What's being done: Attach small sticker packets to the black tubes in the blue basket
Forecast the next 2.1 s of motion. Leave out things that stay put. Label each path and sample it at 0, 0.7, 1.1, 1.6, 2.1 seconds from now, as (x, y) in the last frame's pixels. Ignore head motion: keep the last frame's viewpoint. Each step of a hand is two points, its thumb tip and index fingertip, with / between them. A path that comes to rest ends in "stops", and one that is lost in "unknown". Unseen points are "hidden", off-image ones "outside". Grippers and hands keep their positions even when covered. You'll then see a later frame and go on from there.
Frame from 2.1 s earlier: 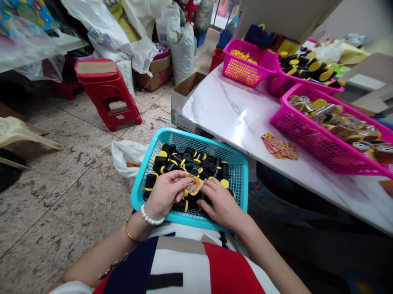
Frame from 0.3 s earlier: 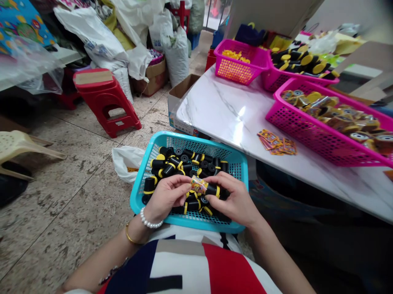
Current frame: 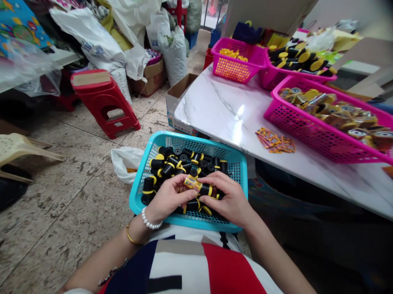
orange printed sticker sleeve: (193, 184) (196, 184) (195, 186) (196, 194) (218, 162)
black tube with yellow cap: (204, 189) (200, 185) (199, 186) (200, 197) (222, 164)
left hand: (197, 190)/(194, 181) (197, 188)/(196, 181) (199, 190)/(200, 182) (197, 185)/(198, 190) (197, 185)/(197, 187)
right hand: (204, 197)/(198, 182) (202, 192)/(201, 181) (201, 193)/(202, 183) (204, 197)/(202, 190) (229, 168)/(226, 157)

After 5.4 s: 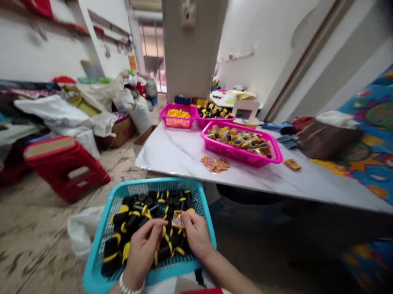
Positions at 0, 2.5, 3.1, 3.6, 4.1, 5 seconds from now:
orange printed sticker sleeve: (178, 219) (156, 209) (155, 226) (155, 227) (155, 228) (156, 220)
black tube with yellow cap: hidden (177, 200) (162, 236) (188, 212) (181, 212) (169, 212)
left hand: (164, 221)/(167, 223) (151, 216)/(152, 218) (161, 223)/(160, 226) unknown
right hand: (183, 210)/(184, 226) (179, 203)/(179, 199) (165, 246)/(156, 227) (186, 212)/(186, 206) (182, 160)/(181, 147) (173, 210)/(169, 201)

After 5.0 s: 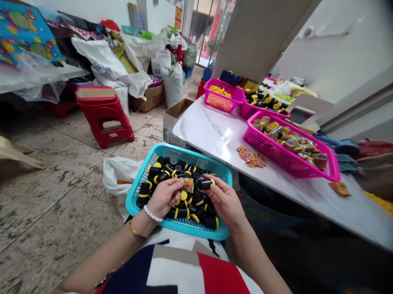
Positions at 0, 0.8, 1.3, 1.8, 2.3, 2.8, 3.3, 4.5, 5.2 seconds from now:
orange printed sticker sleeve: (188, 185) (186, 186) (189, 187) (189, 187) (185, 189) (192, 191) (190, 191) (192, 196) (189, 192)
black tube with yellow cap: (205, 184) (198, 188) (199, 188) (199, 188) (191, 191) (196, 192) (194, 192) (195, 197) (192, 194)
left hand: (186, 181)/(185, 184) (184, 180)/(183, 184) (186, 183)/(186, 184) (185, 182)/(184, 187) (192, 190)/(192, 185) (194, 190)/(194, 184) (195, 190)/(194, 187) (193, 188)/(188, 199) (193, 187)/(192, 196)
right hand: (210, 183)/(205, 175) (200, 189)/(198, 182) (201, 187)/(201, 182) (199, 189)/(200, 183) (193, 198)/(193, 182) (199, 199)/(198, 189) (196, 197)/(196, 187) (198, 200)/(196, 190) (192, 201)/(188, 189)

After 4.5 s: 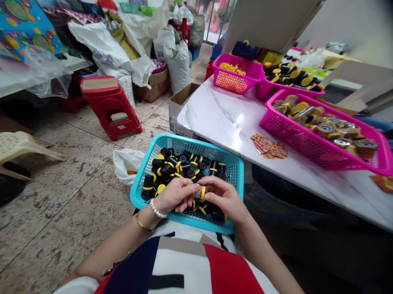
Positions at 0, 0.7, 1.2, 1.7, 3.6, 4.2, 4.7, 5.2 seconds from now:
orange printed sticker sleeve: (198, 192) (195, 187) (333, 109) hidden hidden hidden hidden hidden
black tube with yellow cap: (201, 193) (199, 189) (337, 112) hidden hidden hidden hidden hidden
right hand: (205, 196)/(203, 185) (199, 196)/(194, 184) (337, 115)/(336, 107) (275, 180)/(270, 173) (202, 179)/(202, 189) (199, 184)/(199, 193) unknown

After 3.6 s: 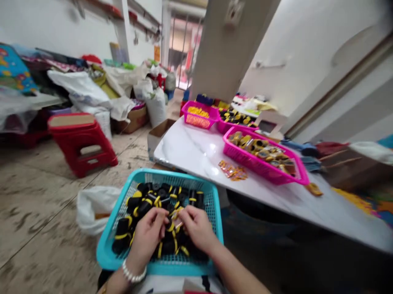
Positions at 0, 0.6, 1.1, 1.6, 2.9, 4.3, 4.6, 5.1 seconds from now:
orange printed sticker sleeve: (177, 219) (173, 220) (173, 221) (174, 222) (173, 191) (175, 207) stops
black tube with yellow cap: hidden hidden hidden hidden (189, 197) (184, 210) (184, 213) (187, 206)

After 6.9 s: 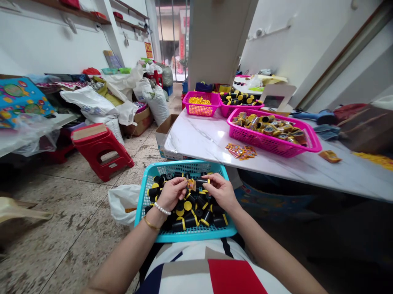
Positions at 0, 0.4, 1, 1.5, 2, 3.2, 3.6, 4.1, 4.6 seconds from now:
orange printed sticker sleeve: (191, 185) (189, 183) (190, 183) (190, 184) (190, 184) (192, 186) (194, 185) (194, 186) (193, 192)
black tube with yellow cap: (202, 183) (199, 185) (199, 183) (200, 184) (199, 185) (198, 185) (198, 186) (198, 186) (196, 195)
left hand: (189, 181)/(188, 181) (189, 179)/(188, 181) (190, 180)/(189, 183) (190, 178)/(189, 182) (189, 177)/(188, 181) (199, 186)/(199, 183) (197, 184)/(198, 181) (199, 187)/(199, 183) (194, 181)/(197, 186)
right hand: (205, 183)/(203, 178) (202, 187)/(198, 180) (202, 185)/(198, 177) (201, 185)/(198, 178) (200, 188)/(197, 181) (200, 190)/(198, 179) (202, 189)/(200, 181) (199, 187)/(200, 186) (199, 198)/(195, 191)

